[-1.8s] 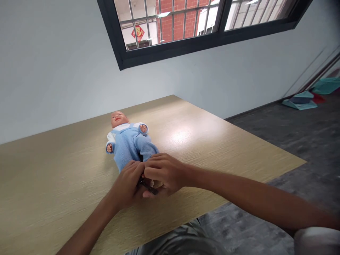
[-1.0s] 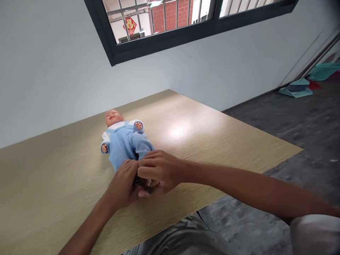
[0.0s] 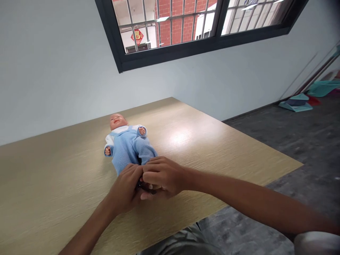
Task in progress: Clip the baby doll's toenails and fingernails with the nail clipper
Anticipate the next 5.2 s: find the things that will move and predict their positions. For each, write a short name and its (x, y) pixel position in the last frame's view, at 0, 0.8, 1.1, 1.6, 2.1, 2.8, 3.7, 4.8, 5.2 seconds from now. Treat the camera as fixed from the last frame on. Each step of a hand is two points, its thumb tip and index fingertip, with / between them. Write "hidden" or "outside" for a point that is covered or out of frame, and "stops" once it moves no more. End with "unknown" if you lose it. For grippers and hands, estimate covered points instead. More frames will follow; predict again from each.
right hand: (140, 199)/(152, 187) (140, 206)/(152, 187) (141, 209)/(152, 186) (140, 203)/(151, 186) stops

